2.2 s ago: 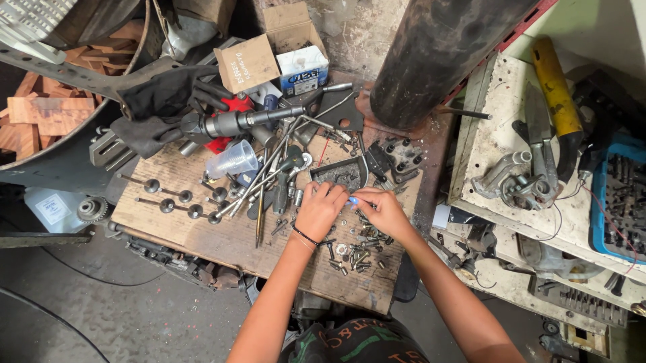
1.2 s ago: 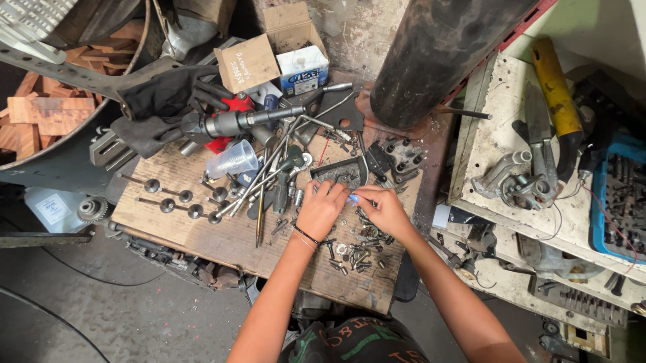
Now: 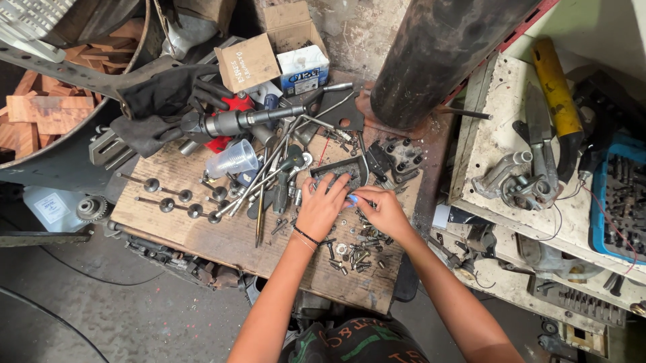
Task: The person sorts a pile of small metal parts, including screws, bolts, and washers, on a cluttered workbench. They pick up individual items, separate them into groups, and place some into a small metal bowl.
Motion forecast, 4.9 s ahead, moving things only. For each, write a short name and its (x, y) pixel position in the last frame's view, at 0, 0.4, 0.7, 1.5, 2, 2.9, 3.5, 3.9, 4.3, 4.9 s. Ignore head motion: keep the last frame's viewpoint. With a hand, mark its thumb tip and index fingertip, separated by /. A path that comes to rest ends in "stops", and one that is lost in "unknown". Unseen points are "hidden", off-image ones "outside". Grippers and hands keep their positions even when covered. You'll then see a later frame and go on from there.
small dark bolt: (350, 197) (350, 197) (350, 197) (350, 197) (349, 197) (349, 198) (333, 196) hidden hidden hidden
left hand: (350, 201)/(345, 190) (350, 199)/(345, 192) (347, 197)/(344, 194) (351, 200)/(344, 188) (348, 198)/(341, 192) (343, 195)/(343, 192) (335, 197)/(332, 197) (265, 233)/(264, 231) (271, 251)/(271, 246) (294, 235)/(293, 228)
right hand: (356, 197)/(349, 198) (356, 198)/(349, 198) (357, 198)/(350, 198) (357, 195)/(349, 194) (356, 196)/(349, 195) (355, 199)/(351, 194) (361, 193)/(357, 186) (365, 187)/(363, 177) (353, 183)/(352, 168) (386, 211)/(382, 203)

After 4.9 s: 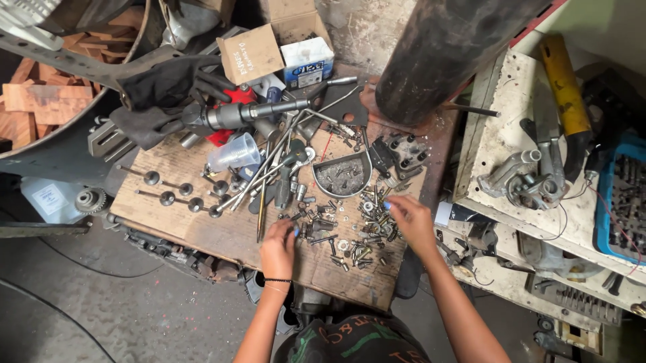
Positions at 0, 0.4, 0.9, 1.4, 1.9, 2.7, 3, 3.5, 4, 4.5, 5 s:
small metal washer: (345, 219) (349, 221) (359, 185) hidden hidden hidden hidden hidden hidden hidden hidden
left hand: (295, 231)/(294, 223) (315, 233)/(317, 229) (318, 236)/(319, 230) (333, 249)/(336, 242) (326, 238)/(334, 234) (339, 213)/(338, 205) (344, 183)/(343, 161) (320, 234)/(328, 231) (303, 231)/(304, 213) (336, 241)/(341, 236) (340, 236)/(342, 230)
right hand: (389, 207)/(385, 200) (352, 223)/(351, 221) (362, 192)/(360, 185) (354, 241)/(349, 237) (351, 232)/(341, 229) (353, 229)/(348, 217) (373, 223)/(373, 213) (359, 234)/(353, 225) (349, 259)/(346, 256) (346, 241)/(342, 235) (347, 238)/(346, 234)

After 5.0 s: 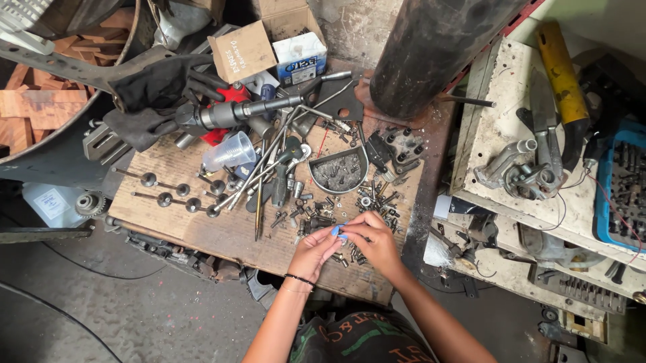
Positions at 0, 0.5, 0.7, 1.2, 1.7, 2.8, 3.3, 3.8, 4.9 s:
short bolt with washer: (340, 232) (341, 224) (342, 225) (349, 226) (347, 254) (359, 214) (355, 215) (353, 213) (353, 205)
left hand: (337, 232)/(338, 226) (341, 228)/(339, 220) (341, 229)/(330, 208) (348, 232)/(348, 223) (347, 259)/(339, 254) (361, 220)/(354, 225) (353, 221)/(350, 216) (353, 219)/(345, 217) (352, 209)/(348, 201)
right hand: (343, 233)/(341, 229) (347, 231)/(344, 226) (345, 229)/(345, 224) (350, 231)/(351, 226) (348, 258)/(348, 254) (365, 221)/(365, 215) (357, 219)/(358, 215) (357, 220)/(360, 217) (357, 207)/(358, 205)

